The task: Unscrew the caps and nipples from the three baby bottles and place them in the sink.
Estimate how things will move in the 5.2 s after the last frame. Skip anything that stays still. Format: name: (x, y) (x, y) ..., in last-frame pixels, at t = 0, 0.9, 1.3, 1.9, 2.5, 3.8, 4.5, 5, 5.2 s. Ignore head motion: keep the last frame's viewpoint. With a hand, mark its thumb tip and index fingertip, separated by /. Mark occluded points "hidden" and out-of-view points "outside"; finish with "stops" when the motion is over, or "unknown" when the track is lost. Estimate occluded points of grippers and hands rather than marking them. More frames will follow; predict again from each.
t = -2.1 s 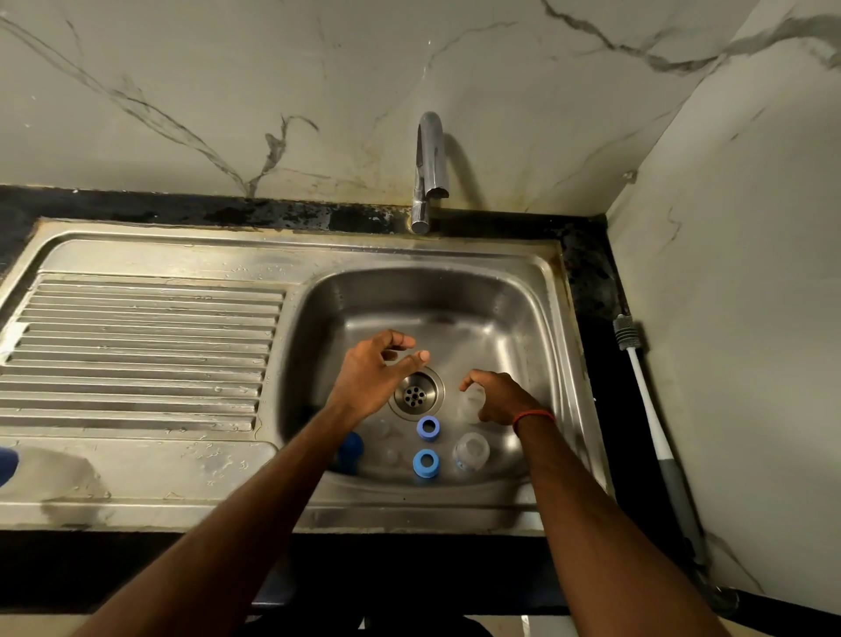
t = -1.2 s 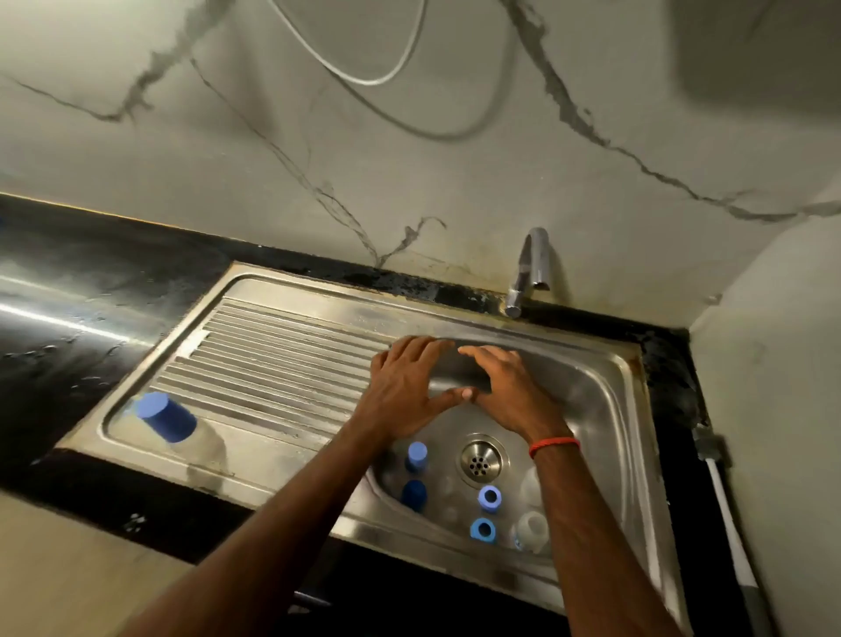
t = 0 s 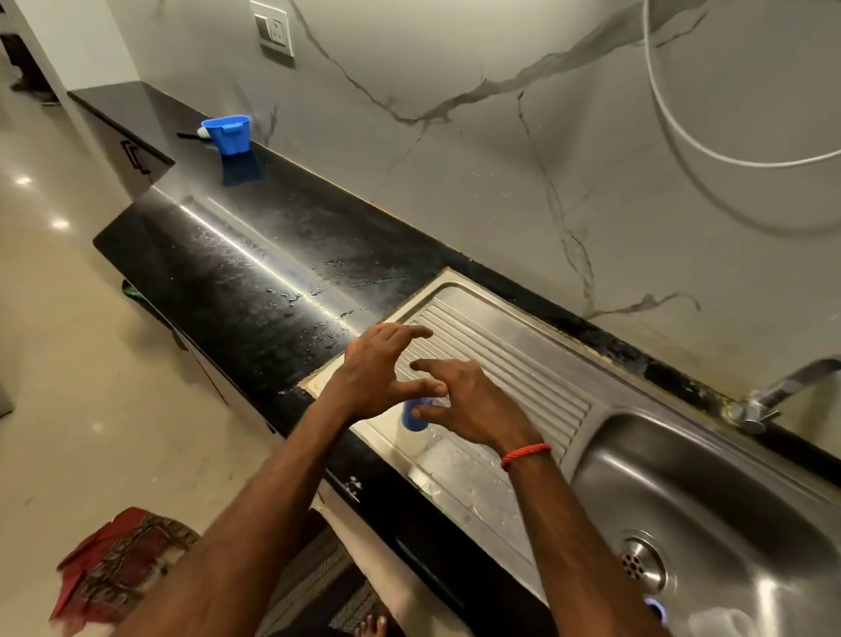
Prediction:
clear baby bottle body: (413, 437) hidden hidden hidden (595, 433) (600, 443) (592, 451) (586, 457) (583, 460)
light blue bottle cap: (417, 414) (500, 382) (574, 412) (726, 432) (640, 476) (606, 492) stops
light blue screw ring: hidden hidden hidden (634, 420) (639, 429) (650, 439) (673, 462) (679, 466) (678, 468)
clear bottle nipple: hidden hidden hidden (657, 416) (654, 426) (667, 434) (689, 455) (708, 472) (705, 477)
left hand: (444, 385)/(431, 331) (495, 410)/(492, 386) (591, 440)/(579, 400) (660, 444)/(643, 418) (649, 453)/(645, 422) (661, 459)/(656, 431) (677, 499)/(687, 411) (673, 509)/(703, 439) (664, 504)/(667, 498)
right hand: (413, 408)/(413, 362) (497, 368)/(510, 361) (579, 391)/(579, 403) (733, 421)/(730, 418) (645, 486)/(635, 467) (648, 455)/(645, 448) (672, 450)/(668, 459) (683, 461)/(676, 458) (674, 483)/(674, 449)

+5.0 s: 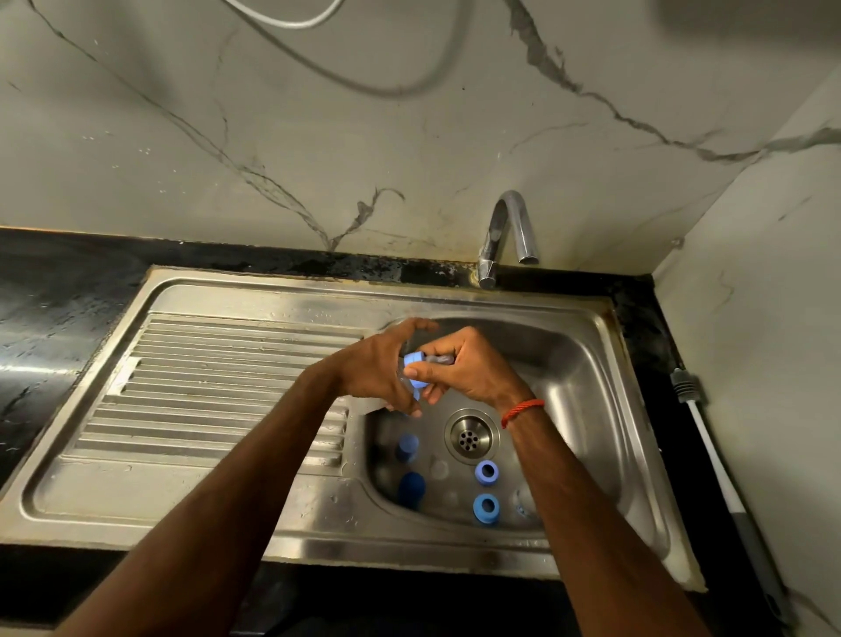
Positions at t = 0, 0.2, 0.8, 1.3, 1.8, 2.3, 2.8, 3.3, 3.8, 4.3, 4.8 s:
clear baby bottle body: (364, 394) (359, 401) (381, 395) (411, 369) (412, 371) (416, 379) (422, 356) (424, 364) (419, 384) stops
light blue screw ring: (415, 369) (409, 375) (423, 359) (441, 338) (428, 335) (429, 341) (432, 316) (440, 325) (432, 345) (442, 337) (474, 346)
clear bottle nipple: (438, 360) (433, 369) (444, 354) (463, 339) (448, 329) (443, 336) hidden hidden hidden hidden (445, 347)
left hand: (420, 414)/(433, 327) (403, 419)/(415, 405) (438, 401)/(432, 317) (436, 333)/(431, 332) (420, 326)/(421, 319) (422, 331)/(425, 324) (424, 300)/(430, 303) (432, 308)/(438, 313) (426, 333)/(433, 333) (436, 337)/(438, 336) (438, 340)/(436, 338)
right hand: (408, 368)/(412, 362) (412, 390)/(401, 358) (422, 371)/(417, 348) (436, 357)/(452, 324) (443, 338)/(443, 318) (437, 334)/(438, 325) (440, 307)/(442, 293) (447, 316)/(454, 308) (444, 340)/(442, 327) (442, 349)/(448, 317) (445, 342)/(442, 330)

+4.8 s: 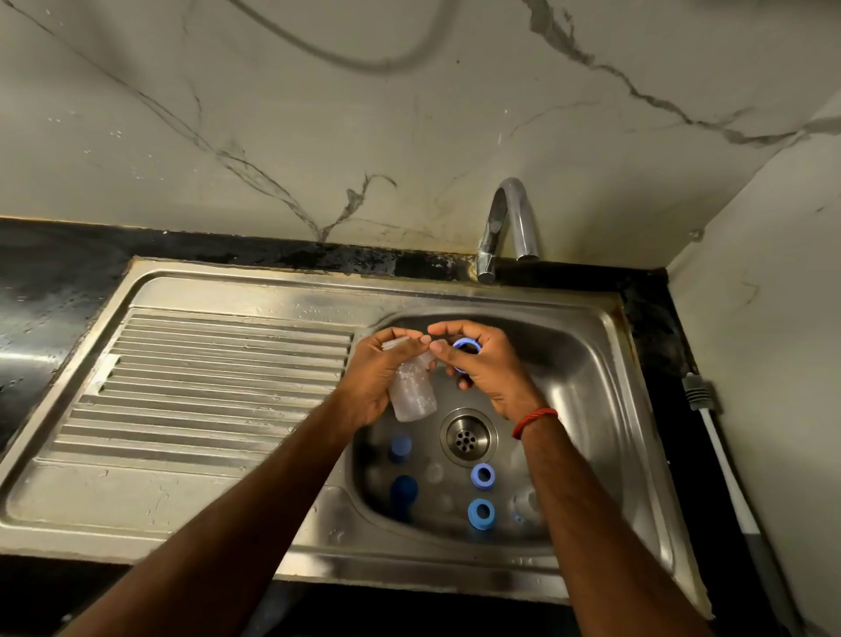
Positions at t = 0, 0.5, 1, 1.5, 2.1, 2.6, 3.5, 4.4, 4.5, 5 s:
clear baby bottle body: (411, 386) (389, 358) (392, 357) (412, 355) (441, 364) (443, 365) (536, 393) (542, 403) stops
light blue screw ring: (467, 351) (461, 378) (439, 400) (466, 373) (509, 394) (507, 406) stops
clear bottle nipple: (435, 352) (436, 388) hidden hidden hidden hidden hidden hidden hidden hidden
left hand: (427, 345)/(426, 341) (411, 315)/(400, 328) (405, 348)/(399, 329) (426, 344)/(417, 328) (459, 356)/(450, 331) (462, 361)/(454, 336) (492, 347)/(484, 340) (493, 355)/(490, 351) stops
right hand: (434, 346)/(432, 333) (438, 384)/(438, 382) (433, 401)/(426, 399) (461, 377)/(447, 368) (501, 409)/(508, 387) (507, 419)/(506, 399) (533, 406)/(534, 380) (518, 458)/(512, 442) (528, 462)/(518, 448) (483, 481)/(471, 467)

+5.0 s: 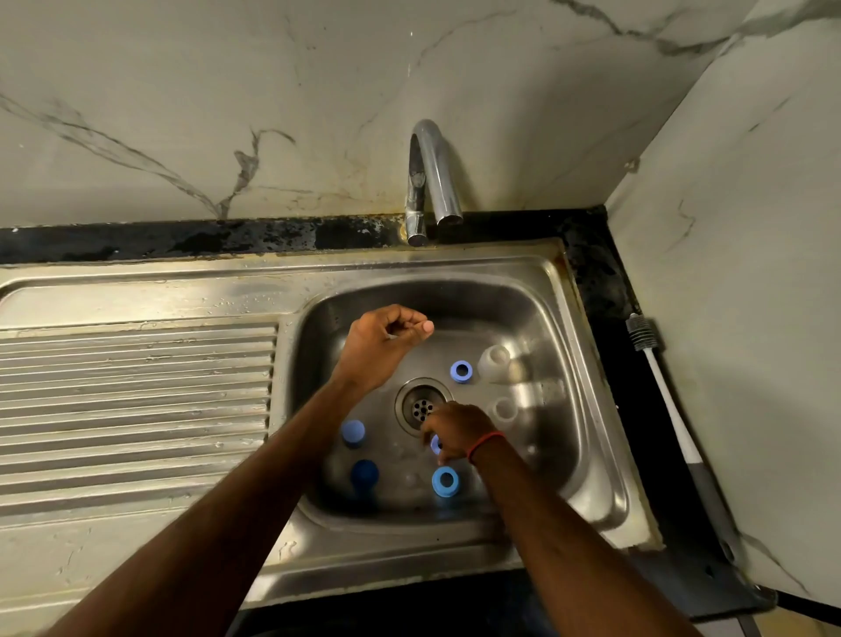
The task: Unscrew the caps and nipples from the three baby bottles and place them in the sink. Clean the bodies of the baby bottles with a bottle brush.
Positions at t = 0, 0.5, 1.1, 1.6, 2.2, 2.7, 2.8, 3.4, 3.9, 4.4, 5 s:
light blue screw ring: (438, 444) (461, 439) stops
clear bottle nipple: (397, 450) (397, 450) (397, 450) (397, 450) (393, 441) (389, 433) stops
left hand: (426, 325)/(424, 323) (424, 325)/(422, 322) (429, 329)/(425, 327) (421, 334)/(418, 331) (375, 327)/(373, 325) (368, 323)/(363, 322) (366, 325)/(363, 322) (389, 340)/(384, 323) (392, 381)/(388, 352) (434, 448)/(425, 395) (561, 430)/(541, 373)
right hand: (442, 452)/(429, 440) (464, 423)/(457, 421) (470, 443)/(473, 443) (442, 487)/(439, 476) (393, 460)/(400, 454) (395, 430)/(389, 430) (392, 427)/(386, 426) (395, 411)/(394, 394) (411, 421)/(410, 399) (457, 455)/(470, 417) (630, 436)/(661, 410)

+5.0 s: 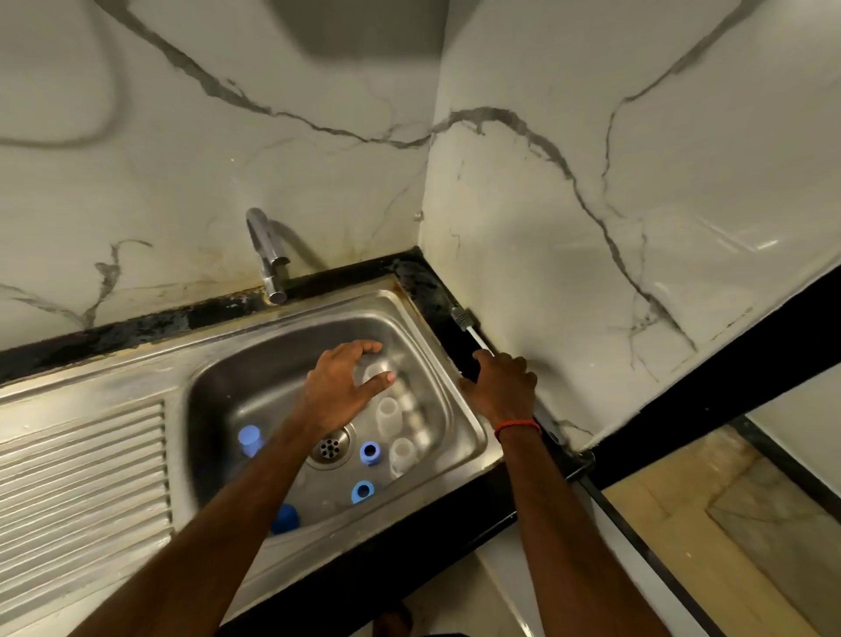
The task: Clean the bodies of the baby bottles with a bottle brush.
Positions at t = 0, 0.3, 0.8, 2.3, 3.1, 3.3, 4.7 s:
clear printed baby bottle body: (402, 457) (402, 457) (402, 457) (402, 457) (402, 457) (402, 457) (339, 401)
grey and white bottle brush: (489, 352) (498, 357) (476, 368) (357, 327) (376, 339) (376, 336) (375, 330)
chrome faucet lever: hidden hidden (275, 284) (264, 291) (258, 300) stops
left hand: (393, 372)/(381, 348) (428, 365)/(417, 345) (403, 349)/(390, 329) (281, 339)/(253, 284) (281, 361)/(269, 364) (284, 369)/(275, 372) (354, 402)/(353, 400)
right hand: (461, 378)/(477, 356) (491, 384)/(502, 369) (476, 372)/(481, 366) (358, 334)/(354, 332) (361, 346)/(370, 345) (363, 338)/(370, 339) (361, 330)/(366, 332)

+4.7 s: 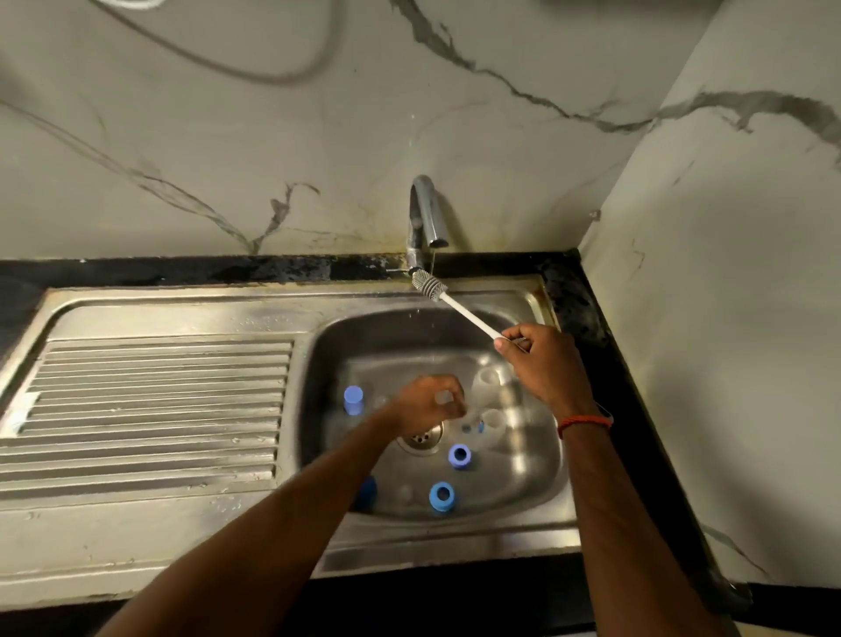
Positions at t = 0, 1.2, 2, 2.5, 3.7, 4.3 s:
clear printed baby bottle body: (445, 399) (335, 370) (352, 333) (355, 302) (336, 301) (378, 317)
grey and white bottle brush: (514, 345) (492, 387) (444, 390) (470, 353) (448, 345) (467, 373)
left hand: (462, 409)/(462, 406) (352, 348)/(352, 347) (332, 278)/(341, 287) (323, 261)/(341, 277) (272, 270)/(332, 277) (339, 277)/(371, 287)
right hand: (497, 339)/(500, 341) (463, 396)/(469, 382) (421, 377)/(433, 397) (455, 356)/(438, 326) (405, 340)/(411, 331) (432, 354)/(432, 363)

